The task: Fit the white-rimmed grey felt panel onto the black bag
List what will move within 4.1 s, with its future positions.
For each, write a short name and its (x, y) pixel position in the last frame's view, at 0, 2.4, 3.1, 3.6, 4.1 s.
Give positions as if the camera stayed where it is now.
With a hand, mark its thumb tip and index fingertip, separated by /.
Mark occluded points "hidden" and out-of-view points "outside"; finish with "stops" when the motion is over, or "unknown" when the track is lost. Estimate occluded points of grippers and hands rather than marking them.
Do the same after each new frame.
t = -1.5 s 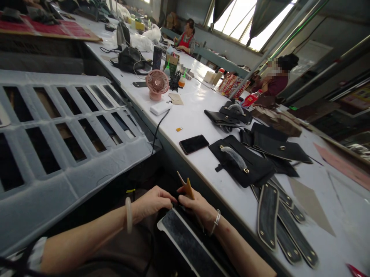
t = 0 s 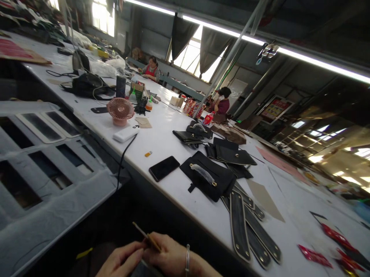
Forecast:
black handbag: (147, 271) outside outside outside outside
white-rimmed grey felt panel: (143, 272) outside outside outside outside
yellow scraper tool: (151, 242) outside outside outside outside
left hand: (146, 247)/(154, 250) (151, 220)/(155, 237) (165, 230)/(172, 254) (166, 233)/(170, 254) (170, 240)/(169, 255)
right hand: (143, 255)/(140, 252) outside outside outside outside

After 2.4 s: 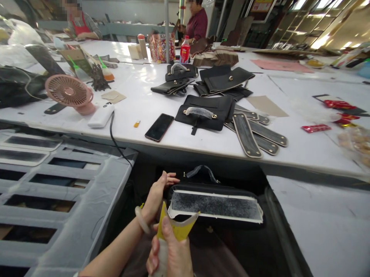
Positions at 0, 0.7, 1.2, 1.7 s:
black handbag: (215, 202) (217, 203) (218, 201) (224, 202)
white-rimmed grey felt panel: (215, 206) (218, 207) (219, 205) (226, 207)
yellow scraper tool: (172, 235) (174, 236) (177, 233) (184, 228)
left hand: (165, 173)/(176, 181) (178, 174)/(193, 185) (181, 175)/(192, 185) (187, 177)/(192, 186)
right hand: (166, 218)/(154, 227) (168, 216)/(155, 231) (168, 216)/(155, 232) (171, 213)/(162, 240)

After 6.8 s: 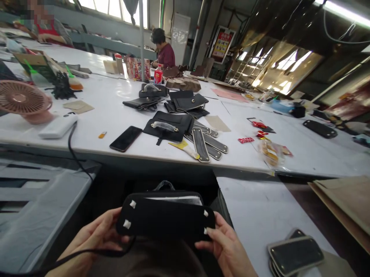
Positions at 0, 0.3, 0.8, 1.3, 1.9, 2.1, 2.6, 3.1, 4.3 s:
white-rimmed grey felt panel: (176, 200) (166, 198) hidden hidden hidden hidden hidden hidden hidden
black studded base panel: (166, 219) (167, 216) (166, 207) (166, 206) (162, 206) (162, 206) (162, 204) (163, 205) (165, 206)
left hand: (116, 212)/(124, 213) (129, 212)/(126, 220) (130, 197)/(123, 211) (128, 197)/(123, 211) (126, 200)/(118, 216) (126, 200)/(119, 215) (127, 198)/(122, 212) (125, 202)/(120, 215) (128, 197)/(123, 211)
right hand: (205, 225)/(203, 213) (202, 211)/(200, 215) (199, 197)/(202, 207) stops

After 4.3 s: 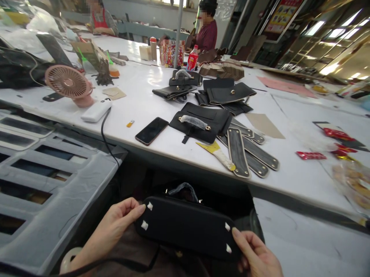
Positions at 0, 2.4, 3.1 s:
black handbag: (185, 220) (185, 219) (185, 228)
left hand: (146, 205)/(139, 217) (144, 209)/(141, 205) (143, 211)/(159, 198)
right hand: (235, 229)/(238, 246) (232, 226)/(238, 230) (235, 232)/(233, 213)

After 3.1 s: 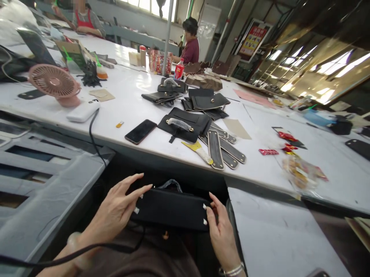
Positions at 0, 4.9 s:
black handbag: (171, 209) (29, 251)
black studded base panel: (171, 210) (7, 258)
left hand: (134, 199)/(149, 187) outside
right hand: (210, 208)/(210, 196) (47, 191)/(61, 171)

